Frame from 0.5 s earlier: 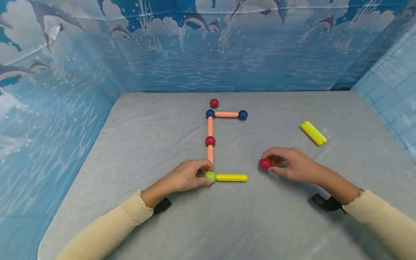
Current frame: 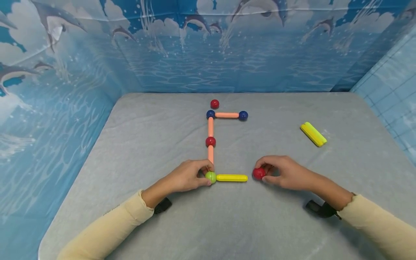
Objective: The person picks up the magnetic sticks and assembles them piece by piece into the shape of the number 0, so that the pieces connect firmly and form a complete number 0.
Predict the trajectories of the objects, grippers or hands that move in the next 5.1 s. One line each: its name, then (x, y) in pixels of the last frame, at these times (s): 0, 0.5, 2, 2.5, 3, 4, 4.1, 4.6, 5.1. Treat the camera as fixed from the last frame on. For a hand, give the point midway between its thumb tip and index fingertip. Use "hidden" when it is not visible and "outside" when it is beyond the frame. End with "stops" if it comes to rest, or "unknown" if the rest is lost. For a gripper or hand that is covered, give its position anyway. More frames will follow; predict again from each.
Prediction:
yellow magnetic stick: (312, 136) (312, 136) (312, 136) (312, 136) (312, 136) (304, 130) (304, 130) (300, 131) (290, 134)
left hand: (219, 179) (219, 179) (219, 180) (215, 174) (213, 170) (219, 138) stops
right hand: (265, 176) (262, 179) (259, 180) (272, 160) (321, 131) (311, 131) (311, 131) (303, 129) (292, 126)

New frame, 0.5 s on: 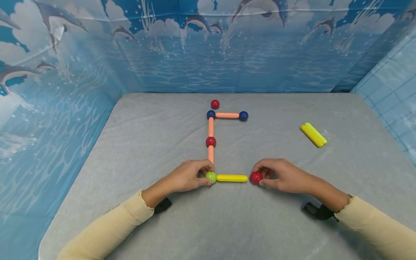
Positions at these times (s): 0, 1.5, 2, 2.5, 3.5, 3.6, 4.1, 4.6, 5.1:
yellow magnetic stick: (312, 136) (312, 136) (312, 136) (312, 136) (304, 131) (304, 130) (300, 132) (290, 134) (282, 136)
left hand: (219, 179) (219, 180) (215, 174) (213, 170) (219, 139) stops
right hand: (262, 180) (259, 180) (272, 161) (321, 132) (311, 132) (311, 131) (303, 129) (292, 127) (284, 131)

